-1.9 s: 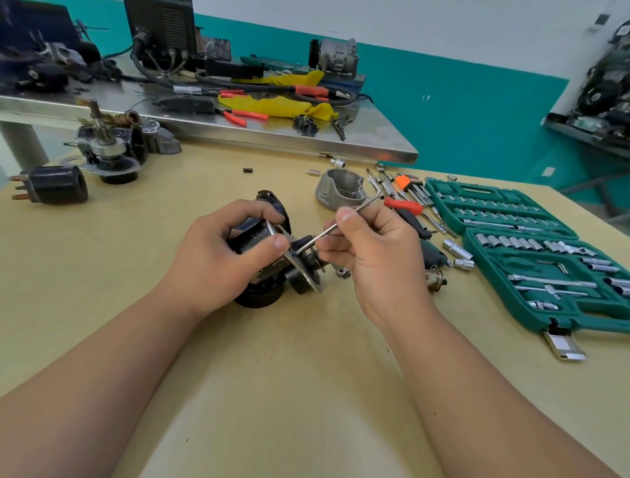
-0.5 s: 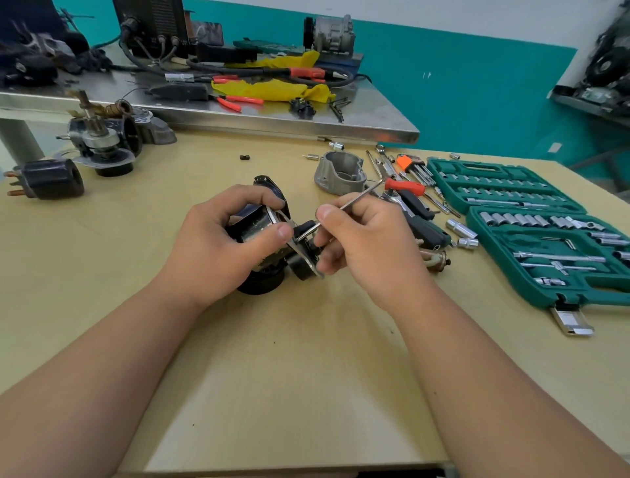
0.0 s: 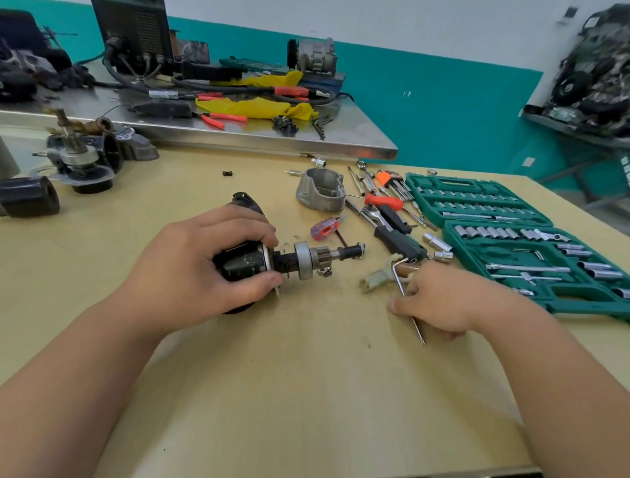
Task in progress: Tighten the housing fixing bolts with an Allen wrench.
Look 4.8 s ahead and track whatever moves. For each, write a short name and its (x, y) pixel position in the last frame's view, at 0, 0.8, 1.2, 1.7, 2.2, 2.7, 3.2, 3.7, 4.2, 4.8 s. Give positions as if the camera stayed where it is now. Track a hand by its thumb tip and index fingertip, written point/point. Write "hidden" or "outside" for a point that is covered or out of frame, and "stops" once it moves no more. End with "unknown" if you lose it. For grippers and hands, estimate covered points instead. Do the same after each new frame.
silver Allen wrench: (407, 300) (405, 316) (405, 316) (405, 316) (405, 316) hidden hidden hidden hidden hidden
starter drive assembly with pinion and solenoid: (274, 262) (268, 258) (274, 261) (270, 272) (266, 272) (279, 288) (279, 283) (273, 283) (270, 284) (268, 287)
left hand: (281, 276)/(281, 244) (272, 284)/(274, 196) (279, 303)/(280, 214) (272, 324)/(275, 251) (272, 329)/(276, 241) (285, 355)/(296, 258) (300, 333)/(292, 253) (295, 320)/(291, 263) (292, 322)/(287, 265) (290, 323)/(287, 266)
right hand: (388, 301)/(419, 314) (322, 272)/(328, 270) (323, 268)/(325, 270) (325, 272)/(326, 271) (331, 270)/(337, 271) (297, 285)/(297, 290) (290, 266)/(284, 278) (281, 264)/(274, 268) (281, 266)/(274, 272) (283, 267)/(281, 275)

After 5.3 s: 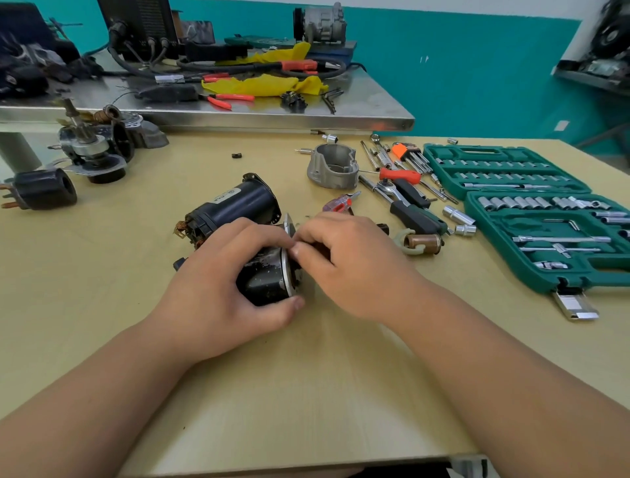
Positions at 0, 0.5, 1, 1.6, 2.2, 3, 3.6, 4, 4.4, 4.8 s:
silver Allen wrench: hidden (412, 298) (339, 203) (338, 214) (336, 218) (329, 218) (335, 226) (333, 224) (335, 220) (328, 230)
starter drive assembly with pinion and solenoid: (278, 266) (285, 251) (274, 257) (275, 257) (273, 258) (281, 249) (284, 243) (283, 246) (277, 244) (276, 246)
left hand: (303, 300)/(298, 243) (296, 295)/(286, 243) (297, 294)/(285, 245) (297, 289)/(286, 240) (296, 289)/(283, 238) (292, 251)/(297, 246) (294, 249)/(296, 244) (300, 251)/(299, 250) (287, 239)/(294, 260) (283, 241)/(291, 258)
right hand: (289, 241)/(288, 250) (401, 296)/(426, 309) (321, 211)/(317, 205) (318, 215)/(315, 212) (310, 216)/(311, 228) (300, 232)/(297, 249) (354, 193)/(326, 201) (357, 193)/(348, 228) (367, 205)/(336, 201) (352, 187)/(340, 211)

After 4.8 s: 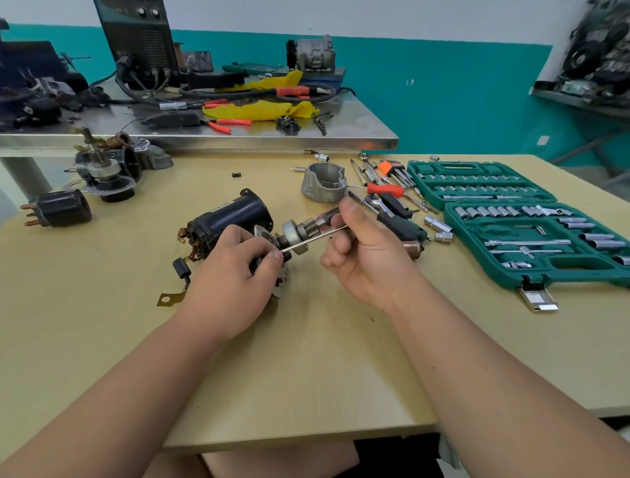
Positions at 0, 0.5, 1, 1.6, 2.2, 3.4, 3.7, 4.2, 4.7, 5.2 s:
silver Allen wrench: (319, 237) (313, 229) (306, 237) (314, 244) (311, 251) (310, 267) (308, 260) (301, 273) (296, 273) (293, 272)
left hand: (280, 247)/(288, 261) (285, 254)/(289, 254) (295, 275)/(286, 255) (282, 277)/(280, 254) (289, 261)/(282, 258) (281, 265)/(280, 261) (282, 261)/(280, 256) (285, 269)/(282, 262) stops
right hand: (338, 200)/(329, 221) (341, 194)/(332, 202) (309, 229)/(298, 230) (320, 239)/(306, 240) (306, 239)/(309, 257) (289, 290)/(302, 307) (312, 247)/(307, 240) (302, 271)/(313, 274) (296, 267)/(304, 271) (291, 266)/(299, 270)

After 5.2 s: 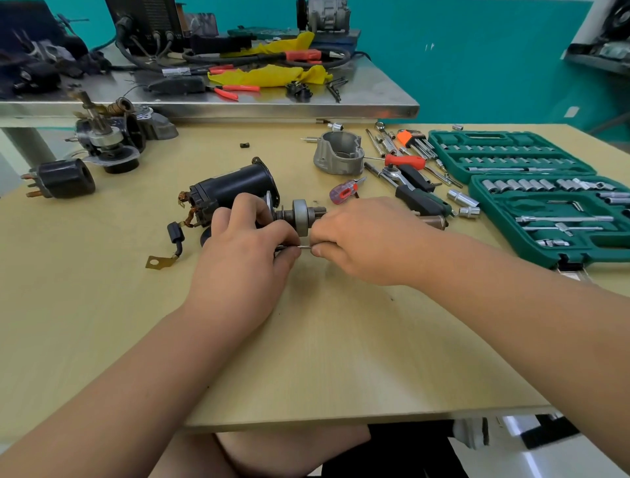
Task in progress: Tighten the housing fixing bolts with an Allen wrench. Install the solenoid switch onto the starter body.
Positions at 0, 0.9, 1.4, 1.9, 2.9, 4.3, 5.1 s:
silver Allen wrench: (307, 247) (359, 223) (415, 233) (419, 234) (428, 236) stops
starter drive assembly with pinion and solenoid: (277, 225) (265, 240) (294, 242) (313, 225) (313, 225) (310, 241) (283, 176)
black cylindrical motor housing: (232, 190) (232, 190) (232, 190) (238, 183) (214, 187) (438, 138) (333, 223)
gray aluminum nose housing: (340, 153) (340, 153) (340, 153) (340, 153) (331, 150) (355, 143) (355, 143)
left hand: (297, 243)/(292, 236) (279, 296)/(257, 222) (316, 297)/(302, 225) (271, 182)/(263, 150) (225, 208)/(195, 163) (351, 222)/(329, 206) (235, 139)/(264, 167)
right hand: (305, 241)/(313, 245) (354, 229)/(360, 240) (408, 235)/(412, 240) (345, 206)/(323, 166) (328, 149)/(323, 132) (451, 101)/(388, 131) (326, 251)/(315, 193)

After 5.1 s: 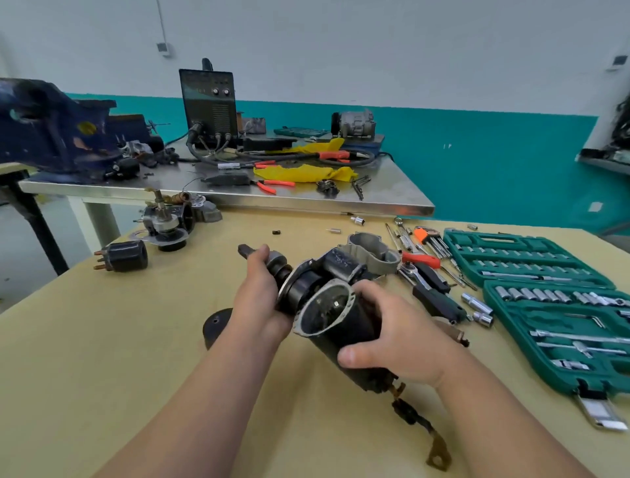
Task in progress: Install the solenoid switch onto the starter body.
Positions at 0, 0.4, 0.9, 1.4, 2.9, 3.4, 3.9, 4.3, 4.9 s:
starter drive assembly with pinion and solenoid: (307, 276) (289, 265) (308, 276) (325, 284) (340, 281) (367, 301) (378, 302) (354, 277) (394, 295)
black cylindrical motor housing: (346, 335) (331, 339) (333, 339) (343, 353) (369, 358) (365, 397) (381, 384) (350, 356) (370, 365)
left hand: (271, 242)/(292, 263) (246, 236)/(266, 248) (265, 243)/(283, 246) (299, 256)/(308, 247) (307, 250)/(318, 251) (337, 267)/(352, 247) (365, 292)/(379, 275) (352, 260)/(347, 250) (369, 305)/(362, 260)
right hand: (338, 358)/(333, 299) (322, 352)/(314, 306) (324, 332)/(324, 314) (345, 356)/(342, 329) (376, 315)/(322, 358) (381, 386)/(319, 354) (386, 374)/(338, 334) (387, 341)/(379, 305) (392, 310)/(402, 270)

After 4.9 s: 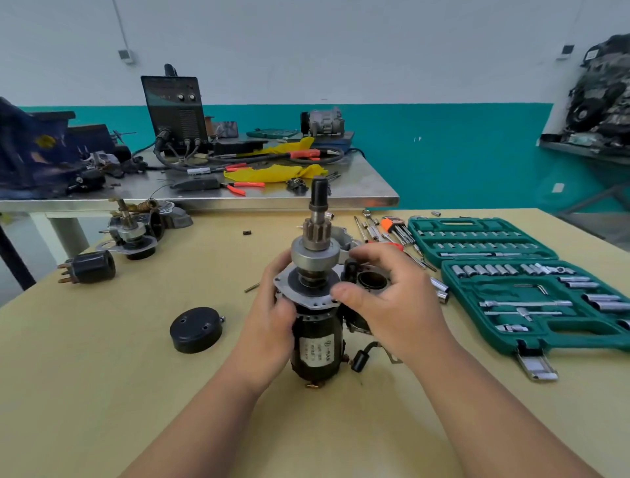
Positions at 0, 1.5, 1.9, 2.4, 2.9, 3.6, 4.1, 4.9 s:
starter drive assembly with pinion and solenoid: (330, 274) (325, 285) (329, 284) (321, 284) (253, 282) (235, 280) (237, 279) (281, 284)
black cylindrical motor housing: (316, 341) (316, 342) (319, 342) (312, 341) (239, 337) (227, 336) (229, 337) (264, 338)
beige plastic fork lever: (377, 303) (377, 303) (377, 303) (377, 303) (377, 303) (372, 301) (409, 259) (333, 247)
copper solenoid plunger: (404, 312) (404, 312) (404, 312) (404, 312) (404, 312) (404, 312) (404, 312) (318, 243)
left hand: (313, 287)/(312, 248) (341, 328)/(347, 289) (344, 328)/(344, 286) (318, 295)/(309, 268) (228, 298)/(230, 271) (208, 295)/(217, 271) (212, 296)/(217, 273) (257, 298)/(254, 250)
right hand: (333, 289)/(343, 253) (329, 289)/(326, 259) (339, 287)/(334, 259) (348, 270)/(330, 254) (406, 265)/(393, 264) (372, 305)/(380, 294) (413, 248)/(400, 249) (319, 241)/(318, 250)

